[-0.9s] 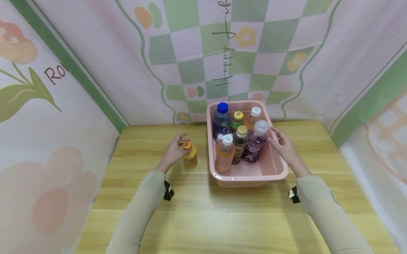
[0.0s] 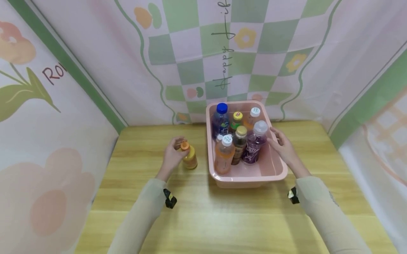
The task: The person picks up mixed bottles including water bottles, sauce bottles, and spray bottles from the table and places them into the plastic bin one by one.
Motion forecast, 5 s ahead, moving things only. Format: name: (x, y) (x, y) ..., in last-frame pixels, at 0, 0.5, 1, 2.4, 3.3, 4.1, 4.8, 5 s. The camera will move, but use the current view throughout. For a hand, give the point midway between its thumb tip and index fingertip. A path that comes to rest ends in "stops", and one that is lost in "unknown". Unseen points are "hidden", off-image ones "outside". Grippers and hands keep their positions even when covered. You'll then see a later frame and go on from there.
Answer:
yellow sauce bottle with orange cap: (189, 156) (187, 147) (193, 138) (234, 150) (248, 162) (251, 166) stops
left hand: (195, 144) (193, 134) (198, 123) (244, 132) (262, 150) (265, 156) stops

